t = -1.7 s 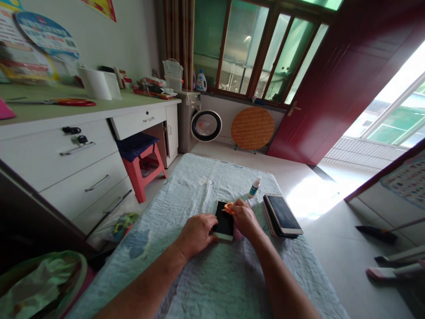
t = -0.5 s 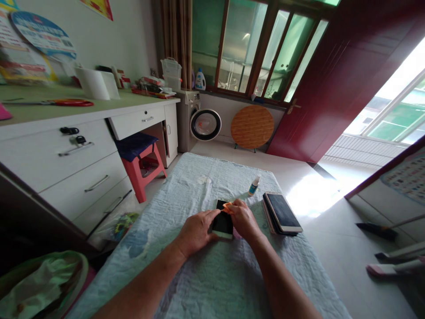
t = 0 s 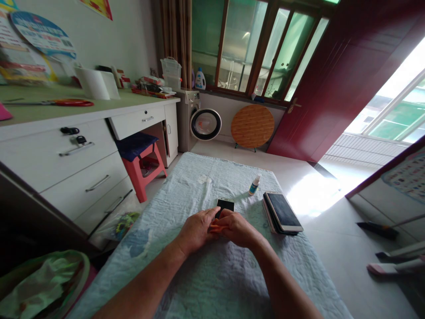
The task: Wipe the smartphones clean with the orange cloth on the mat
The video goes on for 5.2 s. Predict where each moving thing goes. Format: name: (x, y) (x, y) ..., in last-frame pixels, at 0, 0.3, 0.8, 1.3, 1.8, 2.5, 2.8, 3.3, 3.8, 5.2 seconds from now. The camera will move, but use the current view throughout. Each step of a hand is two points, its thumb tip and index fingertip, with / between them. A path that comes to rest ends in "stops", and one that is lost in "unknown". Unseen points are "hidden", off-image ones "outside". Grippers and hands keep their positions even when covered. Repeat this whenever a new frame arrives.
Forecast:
orange cloth: (216, 228) (220, 222) (220, 217) (214, 228) (229, 233) (218, 222) (215, 230) (222, 233) (229, 218) (217, 233)
left hand: (218, 235)/(221, 209) (219, 236)/(221, 211) (219, 236)/(221, 214) (221, 236)/(222, 215) (218, 235)/(220, 215) (219, 236)/(219, 221) (216, 234)/(220, 218) (221, 235)/(219, 214) (216, 236)/(219, 215) (218, 243)/(220, 223)
right hand: (218, 228)/(209, 231) (220, 222)/(217, 228) (223, 218)/(219, 225) (216, 229)/(217, 237) (231, 234)/(234, 242) (219, 224)/(216, 229) (215, 232)/(215, 240) (224, 234)/(227, 240) (232, 218)/(234, 227) (226, 237)/(225, 243)

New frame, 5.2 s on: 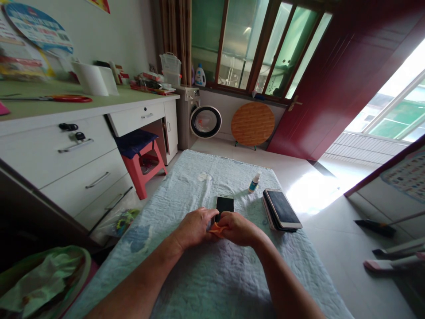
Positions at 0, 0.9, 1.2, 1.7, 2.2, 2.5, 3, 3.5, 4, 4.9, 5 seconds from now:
orange cloth: (217, 229) (230, 230) (235, 229) (229, 209) (232, 226) (230, 205) (231, 205) (230, 209) (226, 210) (231, 204) (232, 206)
left hand: (217, 239)/(220, 219) (214, 232)/(220, 214) (218, 233)/(220, 215) (220, 233)/(221, 216) (217, 231)/(221, 215) (219, 230)/(221, 220) (217, 231)/(221, 219) stops
right hand: (226, 233)/(225, 239) (233, 234)/(237, 238) (237, 233)/(241, 236) (231, 208)/(232, 216) (234, 227)/(235, 230) (235, 207)/(232, 212) (236, 208)/(234, 214) (237, 211)/(235, 217) (229, 209)/(225, 216) (235, 209)/(232, 205) (234, 210)/(232, 208)

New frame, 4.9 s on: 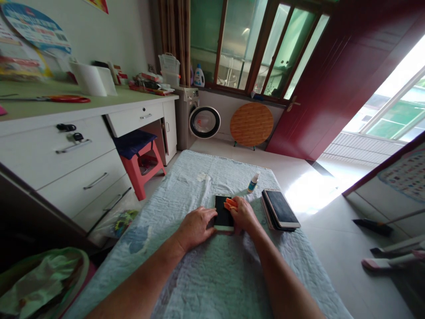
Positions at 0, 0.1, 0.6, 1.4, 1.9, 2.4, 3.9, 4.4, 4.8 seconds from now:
orange cloth: (230, 204) (230, 206) (230, 209) (218, 212) (226, 199) (215, 204) (222, 202) (219, 219) (225, 228)
right hand: (234, 209)/(231, 205) (233, 210)/(231, 208) (233, 212)/(230, 210) (221, 212)/(216, 216) (228, 199)/(225, 201) (217, 206)/(211, 204) (224, 205)/(219, 204) (220, 224)/(220, 230) (228, 231)/(226, 238)

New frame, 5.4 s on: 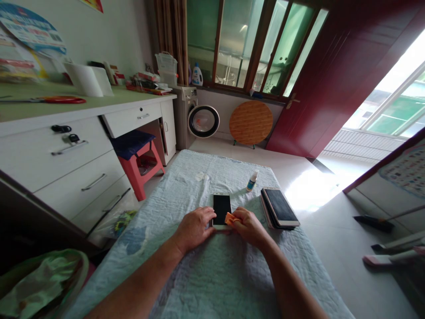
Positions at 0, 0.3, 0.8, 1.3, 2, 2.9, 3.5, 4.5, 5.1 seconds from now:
orange cloth: (230, 219) (233, 216) (234, 216) (237, 218) (230, 220) (235, 216) (235, 215) (222, 218) (218, 223)
white smartphone with black screen: (222, 213) (222, 213) (222, 213) (219, 211) (213, 205) (216, 209) (219, 216) stops
left hand: (213, 228)/(218, 218) (213, 229)/(218, 214) (216, 231)/(218, 214) (217, 230)/(218, 213) (208, 223)/(213, 199) (212, 219)/(215, 204) (215, 231)/(215, 208) (217, 242)/(219, 217) (218, 241)/(220, 215)
right hand: (235, 221)/(236, 228) (237, 220)/(235, 224) (235, 218)/(231, 221) (235, 214)/(231, 216) (228, 220)/(222, 220) (234, 213)/(229, 213) (233, 210)/(230, 212) (230, 220)/(223, 218) (219, 226)/(212, 228)

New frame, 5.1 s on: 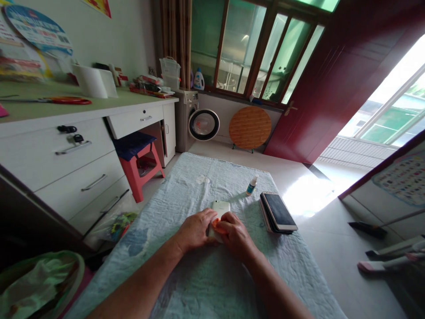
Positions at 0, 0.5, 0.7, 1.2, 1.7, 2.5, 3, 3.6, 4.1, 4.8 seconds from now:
orange cloth: (218, 226) (225, 213) (223, 220) (227, 206) (216, 201) (226, 202) (213, 202) (228, 202) (222, 211) (219, 223)
right hand: (220, 229)/(213, 230) (227, 215)/(221, 218) (224, 224)/(221, 230) (229, 211)/(224, 213) (216, 202)/(214, 206) (226, 203)/(224, 207) (213, 202)/(209, 204) (230, 203)/(226, 207) (223, 214)/(220, 219) (220, 232)/(216, 233)

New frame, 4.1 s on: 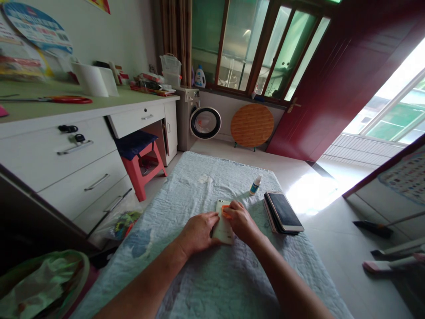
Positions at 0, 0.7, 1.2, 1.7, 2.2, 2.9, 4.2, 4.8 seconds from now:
orange cloth: (226, 211) (223, 223) (227, 203) (218, 208) (219, 204) (214, 220) (216, 207) (219, 197)
left hand: (220, 244)/(224, 222) (220, 243)/(225, 222) (218, 242)/(222, 225) (218, 242)/(219, 205) (218, 243)/(217, 199) (218, 240)/(216, 198) (220, 238)/(217, 214) (222, 240)/(224, 219)
right hand: (227, 215)/(224, 220) (224, 233)/(220, 234) (229, 206)/(225, 209) (218, 216)/(215, 218) (218, 206)/(214, 208) (214, 231)/(213, 232) (218, 210)/(214, 212) (221, 201)/(216, 202)

